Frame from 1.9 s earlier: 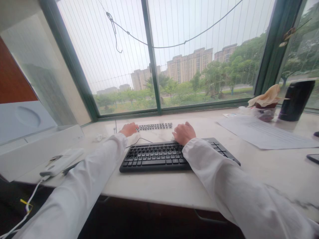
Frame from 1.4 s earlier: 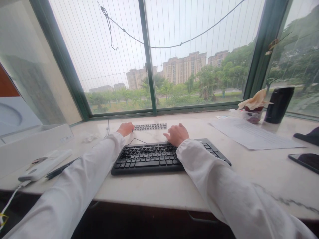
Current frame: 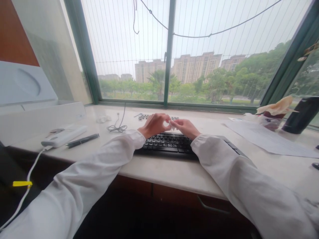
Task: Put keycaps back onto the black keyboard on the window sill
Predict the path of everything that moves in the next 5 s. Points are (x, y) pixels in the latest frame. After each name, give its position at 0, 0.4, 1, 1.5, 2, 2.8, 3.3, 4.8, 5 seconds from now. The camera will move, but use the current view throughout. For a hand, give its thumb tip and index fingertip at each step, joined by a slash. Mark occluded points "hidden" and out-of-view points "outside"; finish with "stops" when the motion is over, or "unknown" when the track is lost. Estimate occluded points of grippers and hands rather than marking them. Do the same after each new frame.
small white wipe: (171, 124) (173, 123) (175, 121) (173, 124) (173, 123) hidden hidden (180, 129) (180, 129)
black keycap: hidden hidden hidden (172, 121) (167, 117) (144, 137) (145, 140) hidden hidden
left hand: (171, 126)/(170, 123) (171, 127)/(172, 125) (173, 122)/(172, 119) (172, 123)/(172, 122) (168, 119)/(168, 116) (146, 136)/(145, 137) (146, 140)/(147, 140) stops
right hand: (169, 122)/(171, 127) (169, 123)/(173, 130) (173, 119)/(169, 121) (173, 120)/(173, 124) (175, 117)/(177, 123) (165, 127)/(165, 124) (165, 130)/(165, 130) (151, 143)/(145, 144) (150, 144)/(144, 143)

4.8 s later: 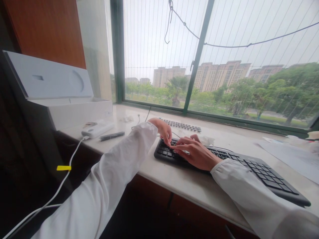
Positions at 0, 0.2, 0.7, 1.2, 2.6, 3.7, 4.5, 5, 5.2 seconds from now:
left hand: (169, 147)/(167, 144) (169, 147)/(167, 145) (168, 147)/(167, 145) (169, 148)/(166, 144) (168, 147)/(165, 143) (169, 147)/(167, 145) (170, 148)/(167, 143) (171, 122)/(172, 125) (165, 123)/(172, 122)
right hand: (177, 151)/(169, 150) (176, 151)/(169, 149) (176, 152)/(169, 151) (174, 150)/(171, 152) (175, 150)/(171, 152) (176, 150)/(171, 150) (175, 149)/(172, 152) (191, 135)/(184, 132) (200, 142)/(188, 127)

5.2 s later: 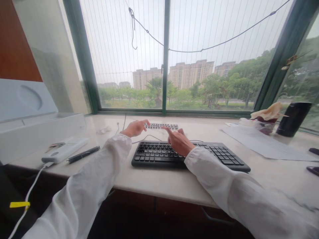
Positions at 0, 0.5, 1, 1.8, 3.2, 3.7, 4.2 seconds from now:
black smartphone: (314, 171) (314, 171) outside outside outside outside outside
left hand: (141, 128)/(148, 126) (139, 126)/(144, 129) (143, 127)/(144, 129) (142, 127)/(144, 129) (136, 126)/(135, 127) (136, 129)/(132, 128) (135, 129)/(131, 127)
right hand: (173, 140)/(161, 128) (234, 140)/(239, 132) outside outside outside outside (312, 175)/outside

